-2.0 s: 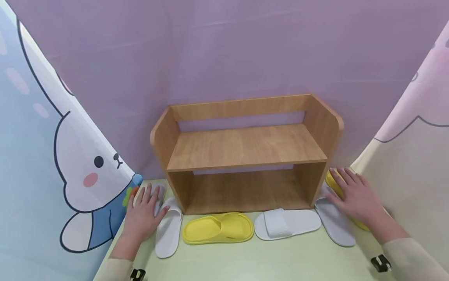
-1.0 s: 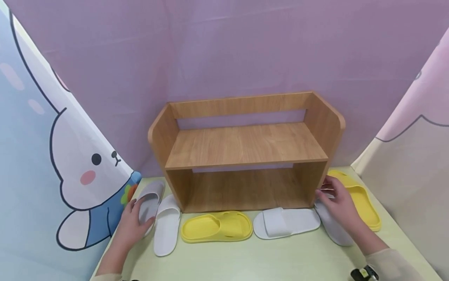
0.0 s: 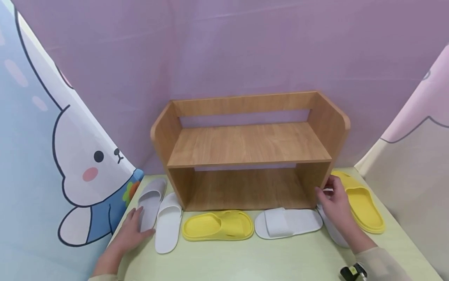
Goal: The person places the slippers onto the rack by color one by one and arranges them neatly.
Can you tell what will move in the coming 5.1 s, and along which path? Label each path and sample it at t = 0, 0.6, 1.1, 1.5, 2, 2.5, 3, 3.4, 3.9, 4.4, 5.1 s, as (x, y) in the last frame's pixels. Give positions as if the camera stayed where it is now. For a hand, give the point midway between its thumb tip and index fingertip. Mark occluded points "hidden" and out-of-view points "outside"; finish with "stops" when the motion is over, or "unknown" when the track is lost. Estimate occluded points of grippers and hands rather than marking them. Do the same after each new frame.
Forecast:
light gray ribbed slipper: (150, 204) (150, 204) (151, 202) (150, 200) (145, 194) (141, 186) (137, 178) (133, 171) (133, 161) (130, 153) (139, 146)
left hand: (147, 219) (143, 219) (140, 218) (140, 214) (135, 209) (133, 203) (130, 198) (127, 193) (127, 186) (126, 179) (134, 175)

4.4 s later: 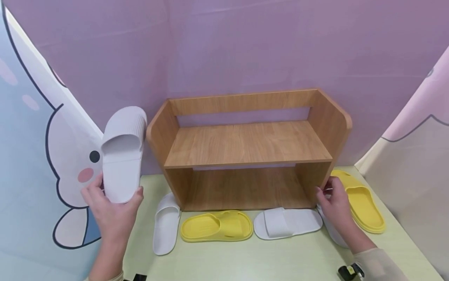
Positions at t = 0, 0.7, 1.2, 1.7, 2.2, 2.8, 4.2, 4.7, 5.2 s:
light gray ribbed slipper: (123, 155) (131, 149) (158, 146) (177, 143) (184, 146) (187, 148) stops
left hand: (122, 180) (130, 176) (152, 171) (170, 167) (177, 166) stops

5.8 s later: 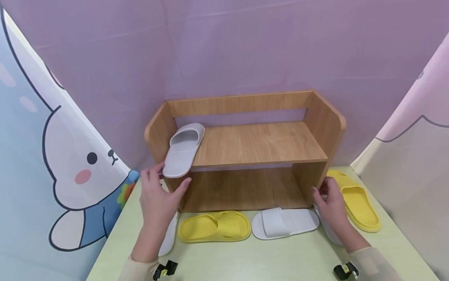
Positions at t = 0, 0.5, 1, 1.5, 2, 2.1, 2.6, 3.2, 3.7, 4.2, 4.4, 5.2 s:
light gray ribbed slipper: (323, 222) (323, 222) (323, 222) (323, 222) (323, 222) (323, 222) (323, 222) (323, 222) (323, 222) (324, 208) (324, 207) (325, 203)
left hand: (175, 171) (168, 181) (166, 187) (170, 186) (172, 189) (171, 189) (171, 191) stops
right hand: (315, 184) (315, 185) (314, 184) (314, 185) (315, 184) (315, 184) (314, 190) (327, 204) (333, 215) (335, 223) stops

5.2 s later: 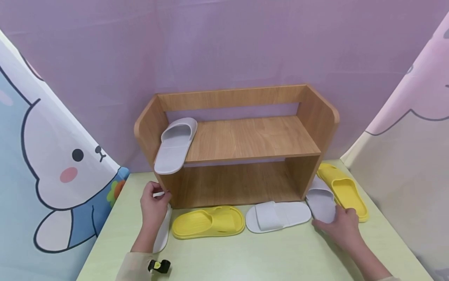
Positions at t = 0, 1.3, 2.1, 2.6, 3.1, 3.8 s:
light gray ribbed slipper: (321, 200) (335, 173) (348, 149) (353, 140) (366, 134) (362, 133)
right hand: (324, 215) (337, 190) (348, 170) (352, 163) (361, 161) (357, 162)

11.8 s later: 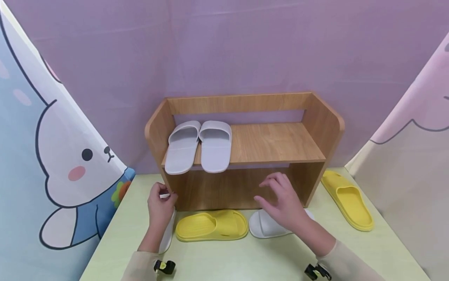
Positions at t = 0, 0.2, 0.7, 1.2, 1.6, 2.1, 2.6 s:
right hand: (257, 194) (263, 198) (284, 206) (295, 211) (298, 215) (297, 220) (296, 224)

